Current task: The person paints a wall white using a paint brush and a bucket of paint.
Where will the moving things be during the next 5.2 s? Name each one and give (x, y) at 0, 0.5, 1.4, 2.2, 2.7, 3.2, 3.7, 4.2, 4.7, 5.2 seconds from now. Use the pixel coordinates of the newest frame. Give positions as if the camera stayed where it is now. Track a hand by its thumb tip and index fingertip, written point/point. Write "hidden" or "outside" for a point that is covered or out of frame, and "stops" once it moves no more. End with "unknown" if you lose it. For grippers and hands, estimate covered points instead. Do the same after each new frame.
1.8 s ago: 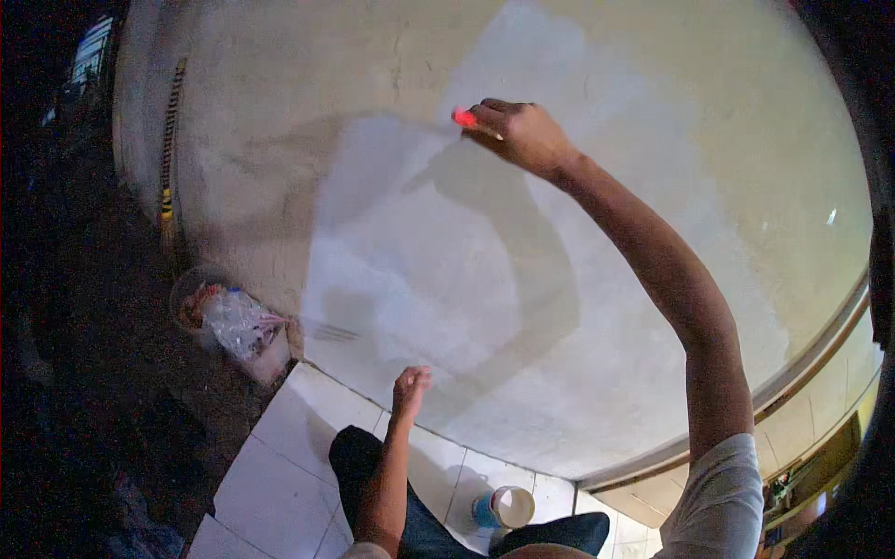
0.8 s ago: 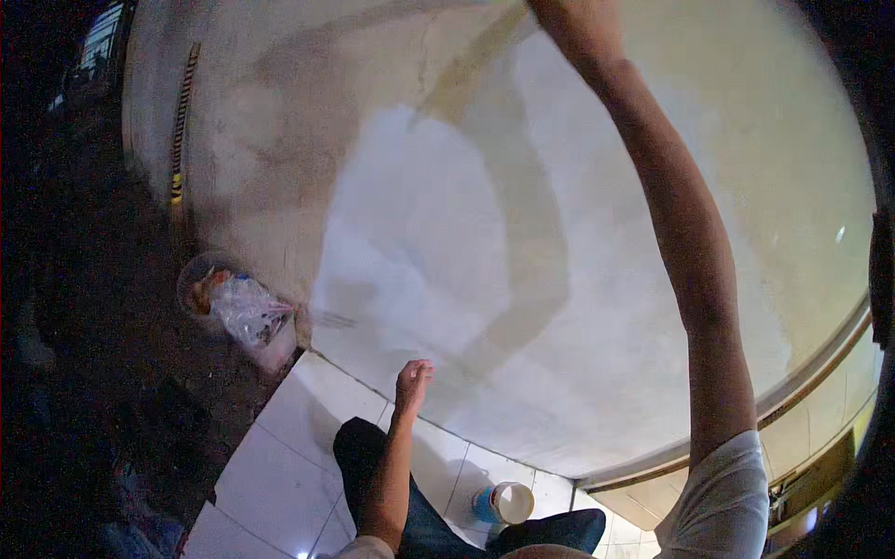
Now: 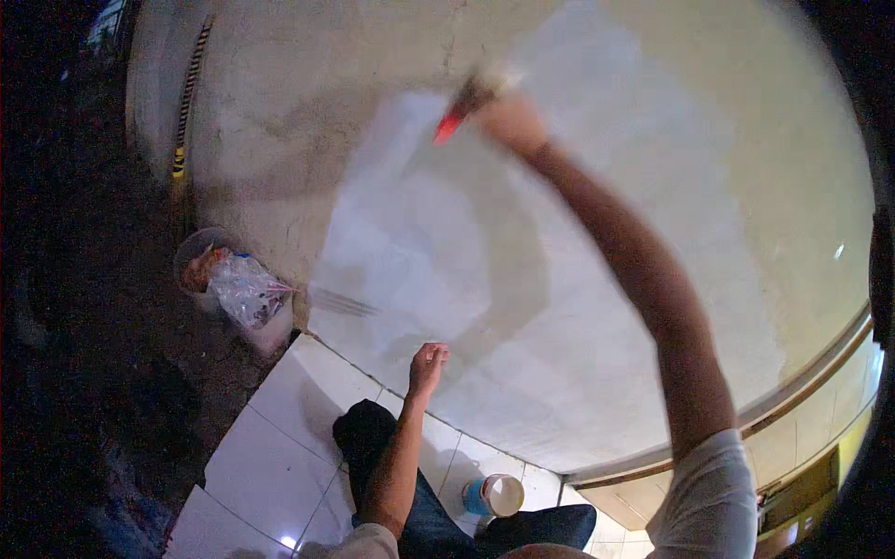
red-handled paint brush: (466, 102) (460, 157) (451, 254) (509, 493) (489, 499) (512, 497) (520, 494) (505, 505) stops
left hand: (446, 344)/(450, 343) (437, 351)/(440, 351) (447, 370)/(444, 375) (443, 433)/(436, 431) (439, 435)/(434, 431) (463, 432)/(455, 430) (456, 436)/(448, 433) stops
right hand: (471, 109)/(474, 104) outside (451, 262)/(449, 249) (509, 490)/(512, 492) (485, 494)/(491, 497) (512, 494)/(514, 497) (520, 490)/(522, 494) (505, 501)/(507, 506) stops

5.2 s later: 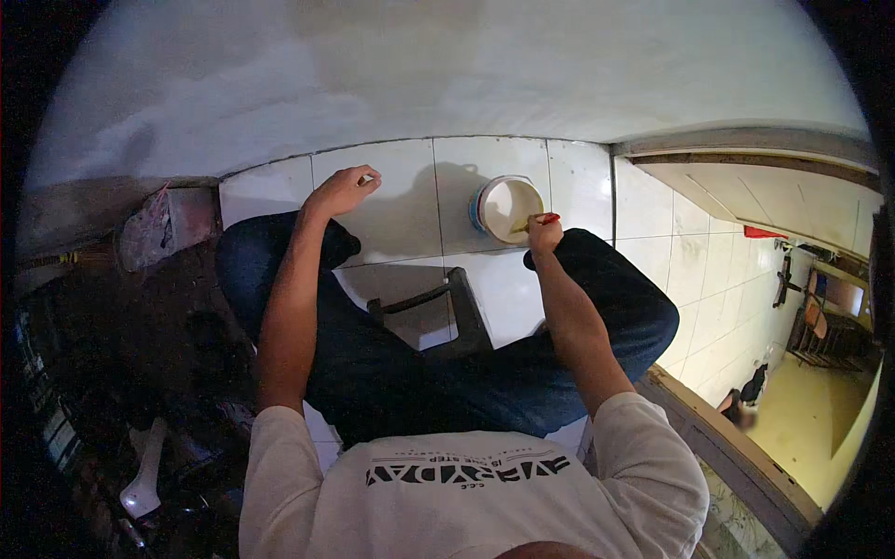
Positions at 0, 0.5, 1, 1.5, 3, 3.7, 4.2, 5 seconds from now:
red-handled paint brush: (534, 221) (545, 222) (582, 108) hidden hidden hidden hidden hidden
left hand: (377, 181)/(375, 176) (388, 166)/(385, 162) (378, 156)/(377, 146) (323, 156)/(326, 147) (314, 124)/(320, 114) (328, 107)/(331, 97) (322, 138)/(325, 126) (325, 125)/(329, 114)
right hand: (530, 215)/(537, 219) (560, 222)/(548, 223) (588, 118)/(579, 107) unknown

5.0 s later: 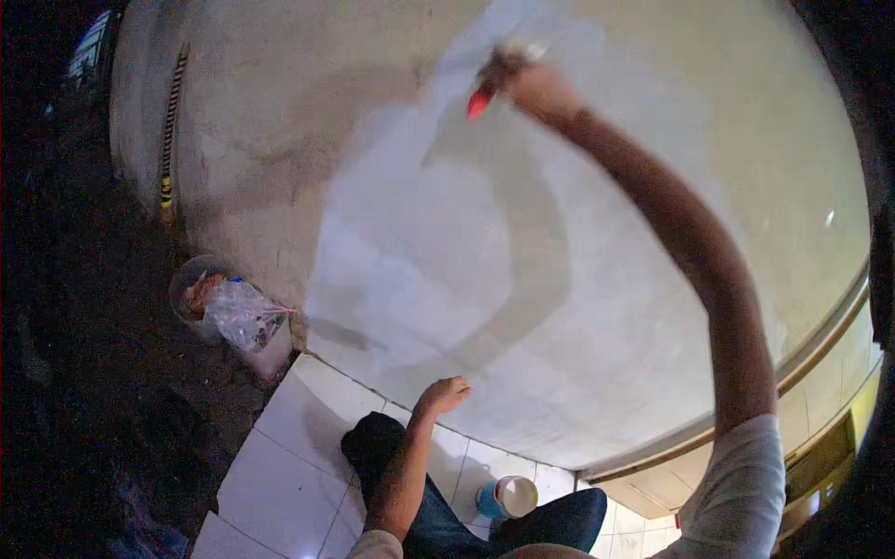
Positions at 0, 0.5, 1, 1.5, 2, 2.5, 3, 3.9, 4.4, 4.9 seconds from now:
red-handled paint brush: (495, 78) (464, 78) (435, 79) (408, 81) (333, 195) (447, 80) (457, 63) (450, 24) (479, 80) (454, 141)
right hand: (503, 82)/(493, 74) outside outside (402, 91)/(414, 90) (344, 203)/(352, 197) (452, 86)/(449, 80) (471, 64)/(454, 57) (458, 29)/(445, 25) (475, 89)/(468, 84) (443, 138)/(439, 134)

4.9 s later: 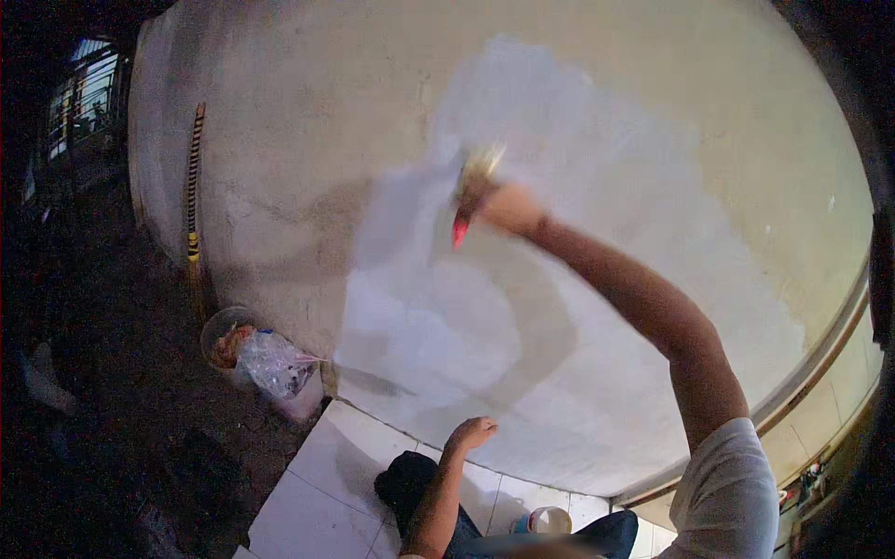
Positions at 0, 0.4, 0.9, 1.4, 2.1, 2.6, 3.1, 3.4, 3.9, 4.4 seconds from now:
red-handled paint brush: (473, 193) (490, 35) (515, 33) (439, 194) (437, 225) (425, 205) (414, 183) (406, 167) hidden hidden
right hand: (462, 191)/(459, 187) (495, 43)/(489, 23) (502, 14)/(509, 17) (453, 199)/(444, 190) (442, 231)/(449, 221) (438, 202)/(440, 190) (522, 24)/(525, 18) (425, 164)/(408, 157) outside outside

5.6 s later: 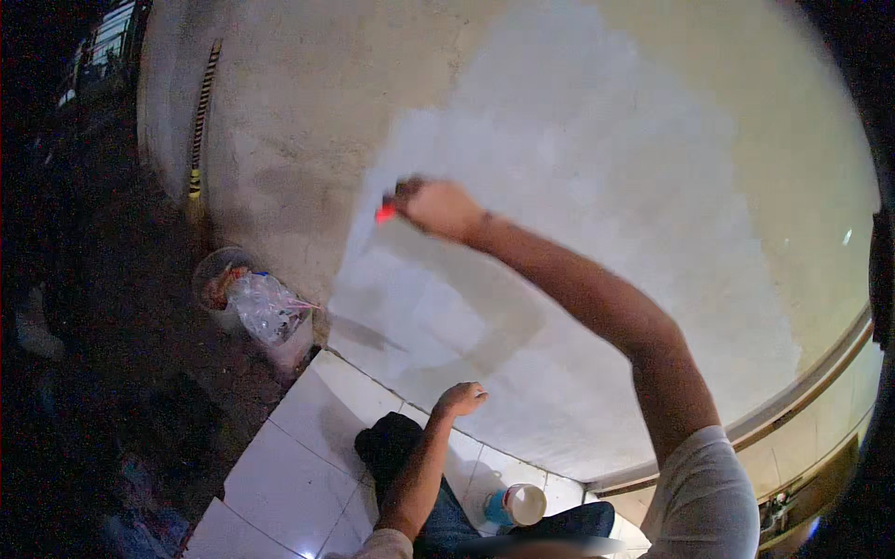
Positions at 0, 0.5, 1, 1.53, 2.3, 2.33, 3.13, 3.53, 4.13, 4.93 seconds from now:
red-handled paint brush: (396, 204) (424, 193) (551, 299) (570, 27) (567, 405) (567, 426) (514, 494) (513, 502) (506, 502) (520, 505)
left hand: (483, 398)/(476, 392) (483, 399)/(478, 395) (481, 411)/(475, 409) (470, 397)/(466, 392) (454, 413)/(446, 404) (453, 414)/(445, 404) (483, 498)/(481, 494) (489, 485)/(489, 480) (508, 481)/(508, 477) (508, 493)/(509, 488)
right hand: (401, 199)/(391, 192) (444, 192)/(434, 180) (553, 302)/(544, 290) (577, 30)/(574, 20) (561, 408)/(564, 403) (567, 423)/(571, 420) (511, 490)/(512, 497) (513, 498)/(513, 503) (505, 498)/(505, 499) (526, 497)/(525, 510)

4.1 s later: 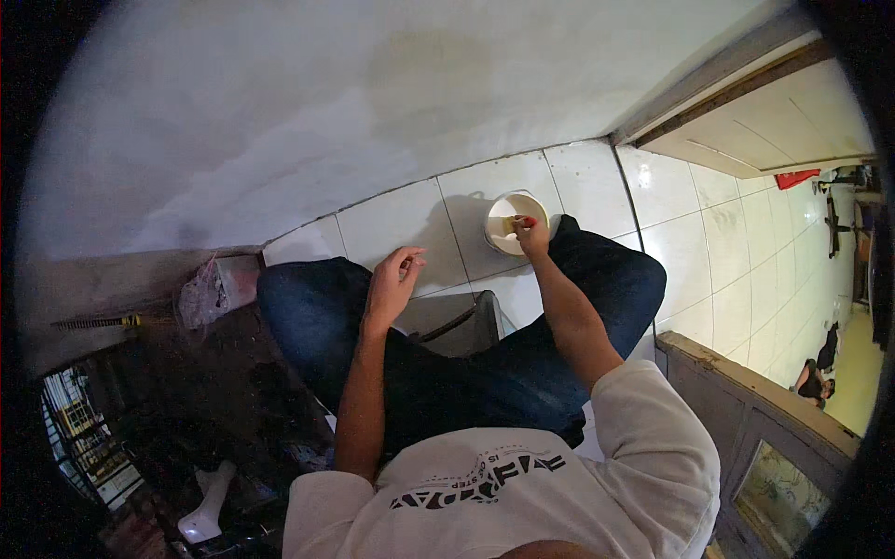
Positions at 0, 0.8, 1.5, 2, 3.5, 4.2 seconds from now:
red-handled paint brush: (519, 224) (532, 222) (533, 225) (555, 227) (518, 235) (511, 235)
left hand: (417, 260)/(421, 250) (434, 270)/(437, 259) (427, 278)/(429, 269) (432, 269)/(432, 260) (413, 259)/(424, 253) (423, 277)/(427, 268)
right hand: (513, 220)/(516, 219) (530, 211)/(545, 223) (530, 221)/(540, 223) (523, 224)/(522, 224) (514, 224)/(518, 233) (509, 229)/(512, 235)

